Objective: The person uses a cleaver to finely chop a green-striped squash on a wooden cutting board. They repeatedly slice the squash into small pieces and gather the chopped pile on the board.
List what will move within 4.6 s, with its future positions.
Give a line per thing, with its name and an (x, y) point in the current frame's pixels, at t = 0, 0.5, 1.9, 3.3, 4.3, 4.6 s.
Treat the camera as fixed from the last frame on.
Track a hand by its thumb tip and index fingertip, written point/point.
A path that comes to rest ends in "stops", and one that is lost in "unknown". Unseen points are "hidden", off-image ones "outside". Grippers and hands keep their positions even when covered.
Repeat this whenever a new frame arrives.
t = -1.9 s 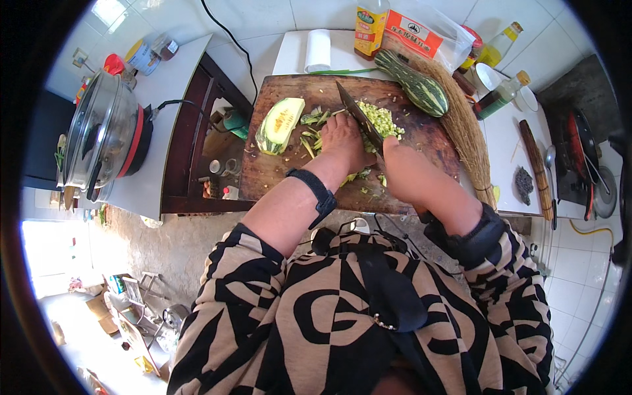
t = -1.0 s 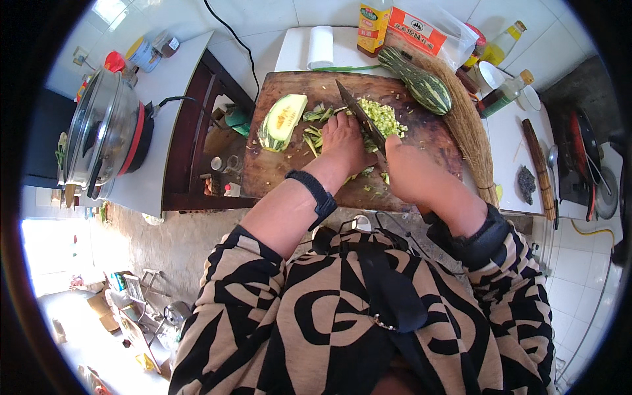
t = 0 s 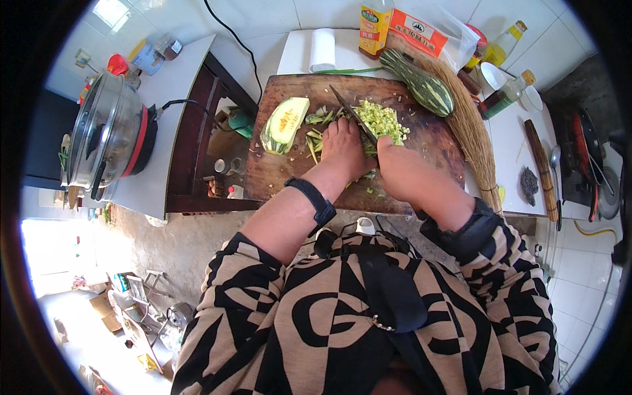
cleaver: (355, 117) (363, 128) (348, 119) (388, 118) (390, 119) (399, 117)
left hand: (370, 161)/(349, 126) (370, 161)/(345, 123) (366, 161)/(343, 127) (363, 168)/(341, 116) (346, 119)/(339, 117) (347, 105)/(347, 100)
right hand: (392, 170)/(390, 155) (411, 186)/(408, 168) (388, 170)/(386, 155) (414, 170)/(420, 156) (416, 175)/(421, 163) (423, 175)/(428, 163)

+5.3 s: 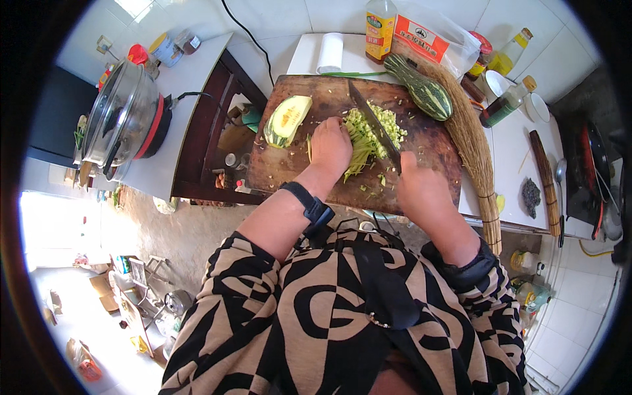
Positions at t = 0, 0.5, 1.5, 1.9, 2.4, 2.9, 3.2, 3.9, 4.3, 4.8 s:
cleaver: (374, 121) (369, 118) (347, 119) (360, 123) (352, 126) (358, 124) (358, 131) (359, 138) (350, 130) (356, 138)
bunch of cut squash strips: (357, 146) (359, 144) (356, 149) (363, 151) (358, 153) (361, 152) (360, 155) (362, 159) (360, 162) (362, 164)
left hand: (342, 127)/(339, 121) (348, 130)/(345, 125) (350, 136)/(346, 133) (349, 134)/(344, 132) (349, 138)/(346, 133) (348, 135)/(343, 132) (349, 138)/(345, 134) (345, 140)/(342, 134) stops
right hand: (407, 182)/(409, 169) (405, 178)/(406, 165) (385, 167)/(385, 154) (407, 185)/(404, 169) (394, 179)/(392, 167) (402, 182)/(401, 165) (400, 186)/(397, 170) (402, 194)/(399, 178) (388, 182)/(386, 165) (398, 194)/(394, 176)

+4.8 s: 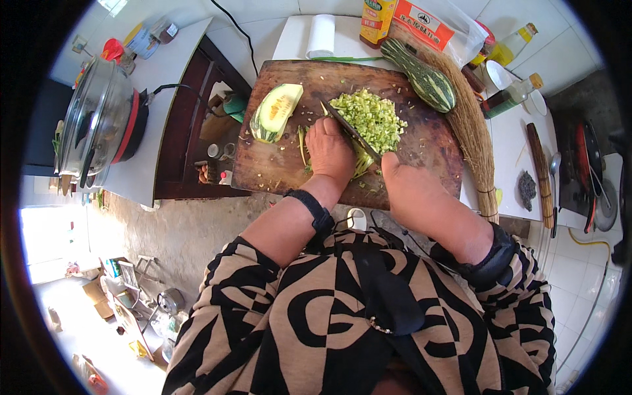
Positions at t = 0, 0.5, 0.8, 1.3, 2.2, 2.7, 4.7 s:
cleaver: (354, 130) (342, 116) (336, 112) (374, 109) (380, 107) (364, 122) (353, 111)
bunch of cut squash strips: (357, 156) (354, 156) (350, 154) (346, 152) (347, 134) (346, 139) (350, 144)
left hand: (338, 135)/(335, 126) (339, 134)/(337, 125) (334, 135)/(331, 123) (338, 121)/(328, 112) (355, 143)/(327, 101) (332, 117)/(325, 114) (334, 127)/(328, 120)
right hand: (400, 192)/(396, 172) (381, 174)/(381, 158) (375, 164)/(373, 151) (399, 163)/(406, 149) (405, 160)/(410, 148) (406, 180)/(405, 163) (388, 173)/(386, 154)

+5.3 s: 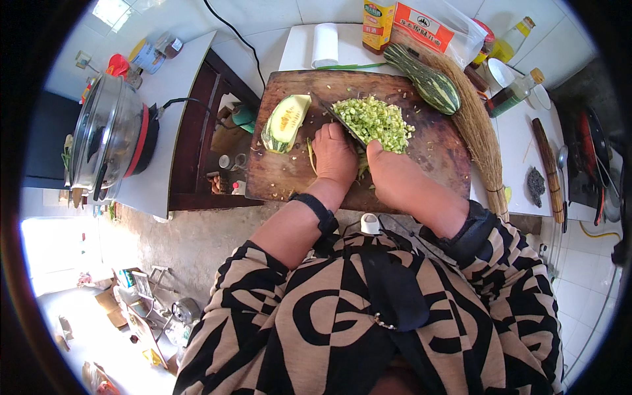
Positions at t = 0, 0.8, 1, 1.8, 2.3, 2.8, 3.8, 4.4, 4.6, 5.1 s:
cleaver: (342, 122) (342, 122) (359, 120) (356, 132) (352, 123) (341, 128) (356, 122) (358, 120) (383, 110) (386, 116)
left hand: (346, 138)/(341, 130) (345, 139)/(340, 131) (340, 138)/(336, 131) (339, 140)/(337, 134) (342, 141)/(338, 133) (342, 142)/(338, 134) (335, 144)/(333, 137) (336, 145)/(334, 136) (336, 129)/(336, 120) (354, 168)/(336, 128)
right hand: (386, 175)/(381, 160) (385, 181)/(382, 165) (395, 182)/(394, 165) (395, 189)/(394, 171) (383, 180)/(384, 162) (381, 188)/(379, 169) (384, 183)/(385, 166) (380, 176)/(386, 160) (403, 165)/(409, 150) (406, 170)/(413, 152)

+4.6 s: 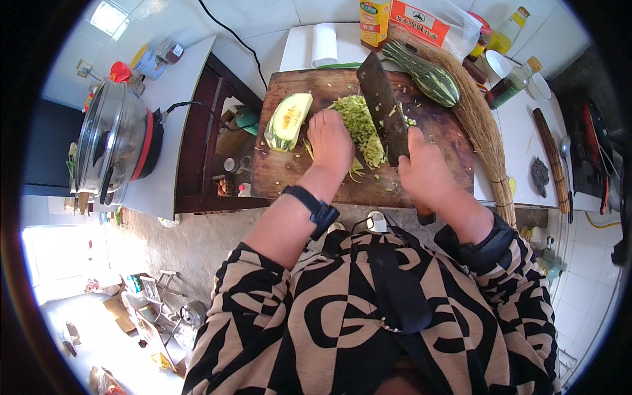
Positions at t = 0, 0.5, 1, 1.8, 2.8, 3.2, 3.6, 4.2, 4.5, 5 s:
cleaver: (383, 105) (386, 111) (379, 112) (360, 136) (353, 138) (340, 125) (365, 112) (358, 143) (355, 142) (355, 139)
bunch of cut squash strips: (352, 161) (347, 157) (359, 149) (362, 153) (364, 158) (361, 158) (361, 151) (356, 158) stops
left hand: (339, 126)/(338, 118) (357, 164)/(339, 126) (364, 155)/(344, 123) (346, 141)/(339, 135) (346, 152)/(343, 140) (348, 152)/(345, 142) (369, 157)/(347, 137) (360, 165)/(354, 156) (359, 164)/(352, 155) (357, 163)/(349, 152)
right hand: (405, 158)/(411, 143) (409, 163)/(414, 145) (408, 162)/(411, 142) (408, 182)/(404, 162) (408, 182)/(401, 166) (392, 172)/(385, 157) (404, 160)/(405, 145) (411, 186)/(405, 168) (406, 185)/(400, 168) (406, 183)/(401, 167)

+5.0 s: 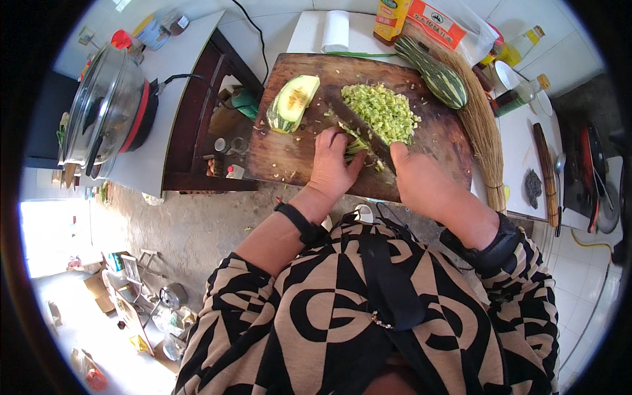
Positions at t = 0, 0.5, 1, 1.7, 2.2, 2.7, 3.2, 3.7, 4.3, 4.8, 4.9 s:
cleaver: (359, 128) (347, 128) (355, 136) (353, 138) (359, 125) (350, 143) (351, 142) (352, 139) (341, 148) (338, 146) (345, 144)
bunch of cut squash strips: (354, 147) (352, 149) (355, 152) (354, 154) (351, 154) (349, 156) (347, 155) (347, 155) (339, 159) stops
left hand: (357, 153)/(351, 141) (354, 151)/(352, 145) (350, 149)/(347, 141) (346, 152)/(346, 143) (356, 160)/(346, 144) (349, 158)/(347, 150) (346, 158)/(345, 153) (345, 160)/(345, 155) (341, 162)/(342, 158) stops
right hand: (406, 178)/(403, 161) (396, 178)/(391, 162) (407, 187)/(400, 169) (403, 187)/(399, 171) (395, 176)/(393, 157) (404, 194)/(395, 177) (402, 190)/(396, 173) (396, 183)/(393, 170) (400, 194)/(392, 178) (398, 189)/(390, 175) (398, 180)/(393, 165)

